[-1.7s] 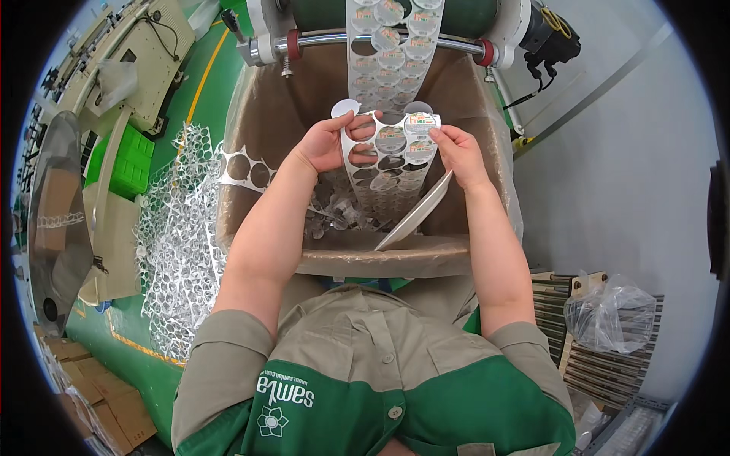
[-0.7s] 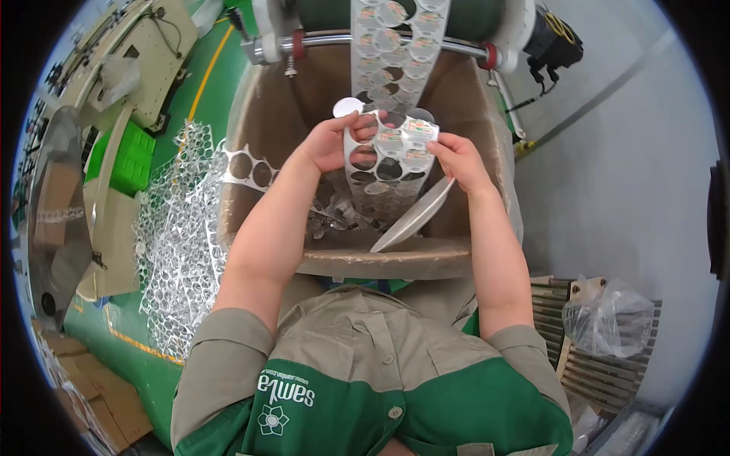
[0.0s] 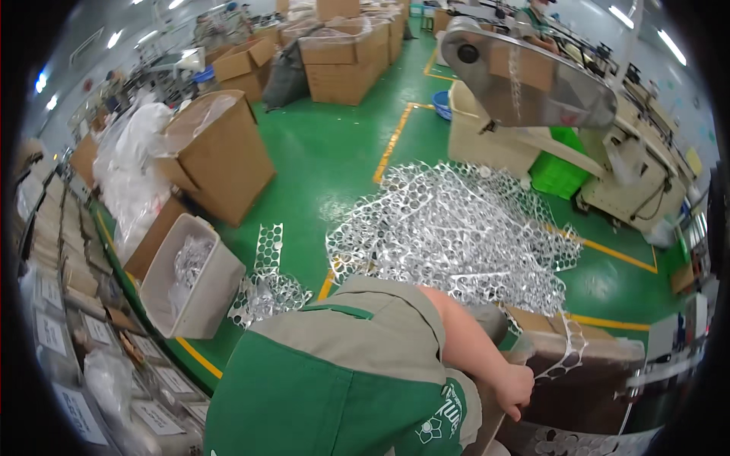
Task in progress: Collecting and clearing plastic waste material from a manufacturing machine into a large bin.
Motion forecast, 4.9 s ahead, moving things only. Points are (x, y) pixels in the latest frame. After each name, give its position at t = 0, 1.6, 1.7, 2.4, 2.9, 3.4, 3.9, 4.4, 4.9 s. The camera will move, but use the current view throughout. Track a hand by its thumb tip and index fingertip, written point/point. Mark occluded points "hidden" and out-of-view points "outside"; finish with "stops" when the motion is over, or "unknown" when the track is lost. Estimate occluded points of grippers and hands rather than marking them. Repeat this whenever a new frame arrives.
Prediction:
white plate: hidden outside (533, 455) (487, 442) (579, 396) (480, 434) (581, 392) (493, 426) (564, 389)
perforated plastic strip: (565, 348) (553, 332) (526, 376) (534, 346) (523, 387) (538, 342) (555, 365) (525, 330) (565, 347)
left hand: (510, 421)/(512, 406) (516, 360)/(518, 357) (534, 358)/(531, 362) (555, 180)/(580, 180) (538, 353)/(543, 358) (558, 191)/(570, 187) (564, 345)/(572, 357) (549, 177)/(567, 168) (556, 345)/(561, 358)
right hand: outside outside outside (478, 446)/(479, 449) (580, 436)/(579, 420) (472, 442)/(476, 444) (577, 443)/(577, 422) (483, 434)/(484, 436) (566, 437)/(566, 417)

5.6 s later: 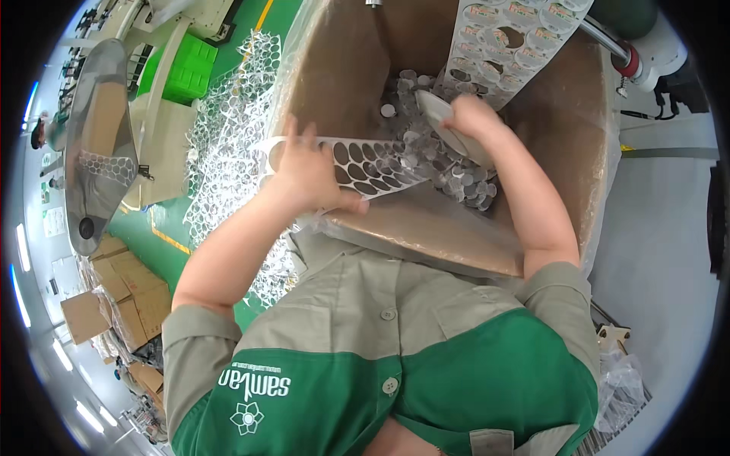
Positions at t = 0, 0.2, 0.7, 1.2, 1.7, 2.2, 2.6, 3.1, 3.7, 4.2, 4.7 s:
white plate: (445, 123) (381, 82) (450, 146) (391, 114) (461, 147) (409, 150) (468, 143) (404, 70) (463, 137) (457, 137) (447, 131)
perforated plastic strip: (356, 166) (358, 186) (319, 179) (303, 192) (328, 154) (325, 166) (329, 151) (328, 158) (308, 186) (326, 162) (323, 175)
left hand: (352, 190)/(332, 148) (308, 204)/(318, 195) (138, 216)/(133, 185) (235, 216)/(245, 210) (267, 198)/(251, 114) (229, 254)/(229, 241) (180, 211)/(165, 158) (258, 173)/(269, 165) (232, 268)/(235, 261) (287, 123)/(313, 130) (294, 114)/(314, 124)
right hand: (448, 128)/(458, 120) (441, 72)/(427, 76) (454, 157)/(460, 153) (457, 94)/(435, 95) (459, 148)/(464, 139) (450, 127)/(440, 125) (465, 140)/(471, 131) (473, 55)/(448, 51) (462, 131)/(471, 127) (457, 129)/(462, 123) (450, 126)/(455, 117)

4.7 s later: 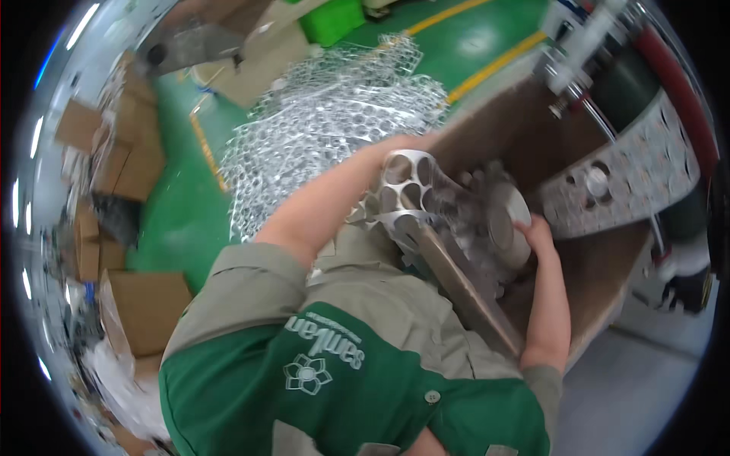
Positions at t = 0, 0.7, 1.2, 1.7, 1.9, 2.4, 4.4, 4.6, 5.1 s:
white plate: (509, 225) (520, 166) (513, 236) (548, 158) (486, 200) (526, 215) hidden hidden hidden
perforated plastic strip: (405, 188) (407, 141) (414, 174) (433, 212) (444, 182) (423, 163) (430, 177) (428, 173) (420, 179)
left hand: (432, 128)/(433, 147) (390, 164)/(408, 167) (213, 70)/(218, 53) (409, 194)/(414, 191) (397, 148)/(414, 151) (315, 131)/(303, 111) (455, 197)/(469, 181) (457, 194)/(470, 180) (458, 191)/(466, 186)
right hand: (514, 223)/(520, 219) (608, 213)/(587, 184) (510, 242)/(517, 241) (594, 188)/(582, 172) (538, 215)/(525, 205) (532, 220)/(537, 216) outside unknown

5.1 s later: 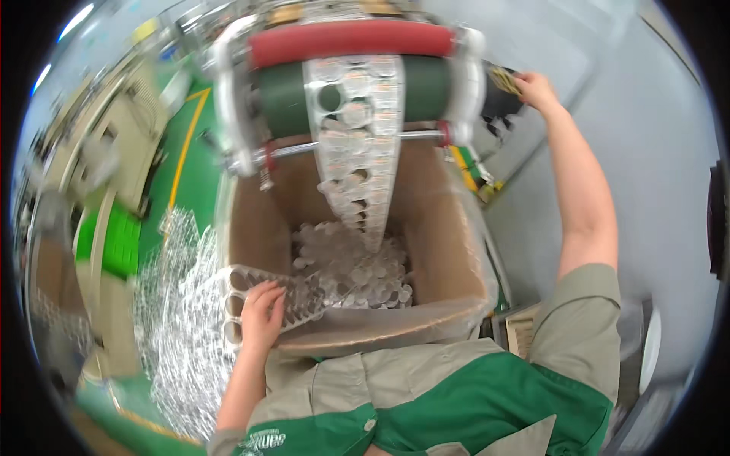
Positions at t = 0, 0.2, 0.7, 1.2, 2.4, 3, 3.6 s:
perforated plastic strip: (271, 302) (260, 288) (284, 300) (310, 296) (350, 256) stops
yellow-handled scissors: (504, 80) (533, 88) (535, 114) (343, 353) (308, 377) (545, 94) (514, 72)
left hand: (282, 300)/(282, 291) (295, 294)/(294, 284) (259, 287)/(231, 255) (284, 350)/(255, 336) (191, 393)/(151, 392) (274, 315)/(253, 296) (267, 319)/(260, 306)
right hand: (515, 79)/(517, 82) (526, 85)/(538, 87) (547, 116)/(543, 114) (382, 354)/(369, 337) (322, 387)/(322, 371) (542, 103)/(546, 101) (503, 72)/(513, 78)

